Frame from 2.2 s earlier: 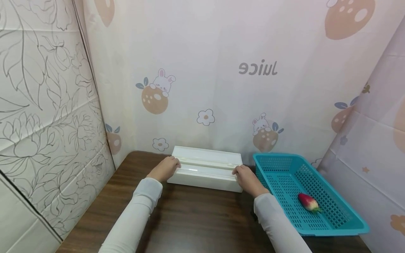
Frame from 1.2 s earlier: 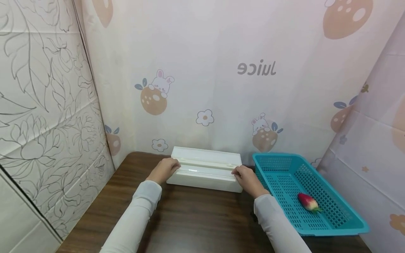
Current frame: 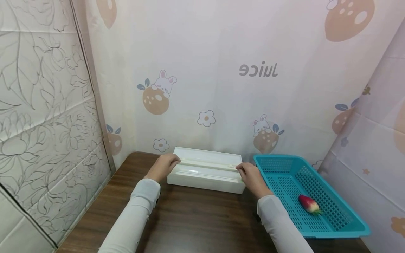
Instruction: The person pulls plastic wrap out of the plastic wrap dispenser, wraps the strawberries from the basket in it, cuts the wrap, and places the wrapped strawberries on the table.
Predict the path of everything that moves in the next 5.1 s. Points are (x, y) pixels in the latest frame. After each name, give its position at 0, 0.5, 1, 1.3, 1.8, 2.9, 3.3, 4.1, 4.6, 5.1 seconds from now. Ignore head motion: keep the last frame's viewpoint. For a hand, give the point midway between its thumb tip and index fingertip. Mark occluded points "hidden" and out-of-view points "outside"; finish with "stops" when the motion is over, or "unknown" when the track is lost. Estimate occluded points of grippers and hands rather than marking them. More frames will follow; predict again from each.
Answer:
clear plastic wrap: (208, 169) (208, 168) (208, 165) (208, 164) (209, 163) (208, 162) (210, 159) (210, 157) (209, 156) (211, 153)
left hand: (185, 163) (185, 161) (185, 158) (185, 156) (184, 153) (184, 149) (185, 145) (184, 139) (184, 136) (185, 132)
right hand: (244, 170) (246, 169) (247, 165) (247, 163) (248, 161) (250, 156) (251, 153) (253, 148) (254, 146) (256, 142)

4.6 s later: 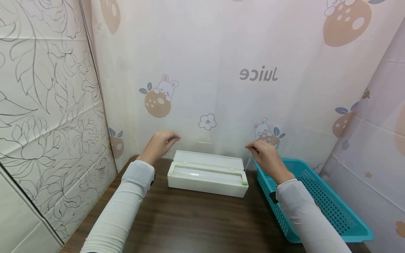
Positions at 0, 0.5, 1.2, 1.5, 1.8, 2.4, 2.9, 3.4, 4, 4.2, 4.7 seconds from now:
clear plastic wrap: (210, 159) (211, 156) (212, 154) (211, 153) (212, 153) (213, 150) stops
left hand: (185, 139) (186, 135) (186, 129) (186, 127) (186, 125) (186, 121) (186, 118) (186, 115) (185, 114) (185, 116) (183, 123)
right hand: (255, 149) (257, 146) (258, 140) (259, 138) (259, 137) (261, 132) (262, 130) (263, 127) (264, 125) (265, 126) (265, 130)

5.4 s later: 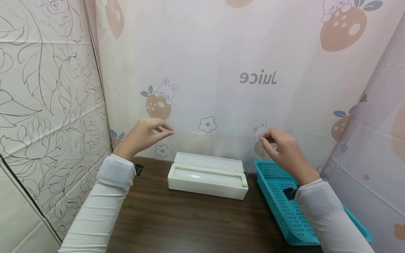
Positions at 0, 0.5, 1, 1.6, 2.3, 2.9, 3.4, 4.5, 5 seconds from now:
clear plastic wrap: (213, 155) (213, 157) (212, 166) (209, 188) (206, 211) (204, 218) (204, 221) (202, 221) (201, 223)
left hand: (178, 133) (177, 138) (174, 154) (175, 185) (173, 219) (168, 236) (167, 246) (165, 252) (166, 250)
right hand: (268, 140) (269, 145) (270, 160) (264, 190) (254, 226) (252, 249) outside outside outside

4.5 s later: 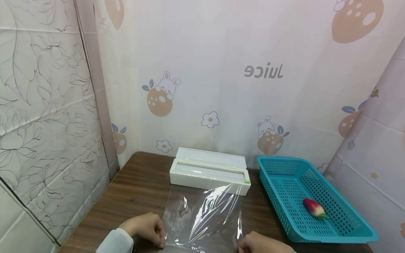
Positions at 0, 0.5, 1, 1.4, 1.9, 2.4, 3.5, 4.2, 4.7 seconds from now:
left hand: (167, 247) (168, 245) (172, 234) (176, 219) (177, 211) (179, 210) (180, 211) (184, 214) (186, 216)
right hand: outside outside outside outside (249, 242) (251, 236) (280, 193) (300, 188) (307, 189)

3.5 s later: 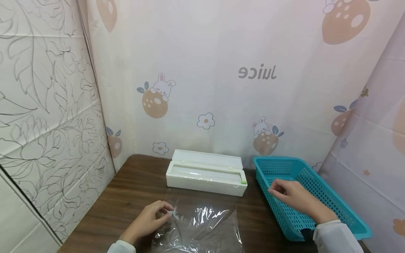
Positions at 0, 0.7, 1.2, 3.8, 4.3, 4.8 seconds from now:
red and white strawberry: (310, 207) (310, 207) (310, 207) hidden (301, 195) (298, 189)
left hand: (177, 215) (182, 218) (184, 219) (189, 231) (189, 229) (186, 225)
right hand: (276, 193) (296, 187) (302, 188) unknown

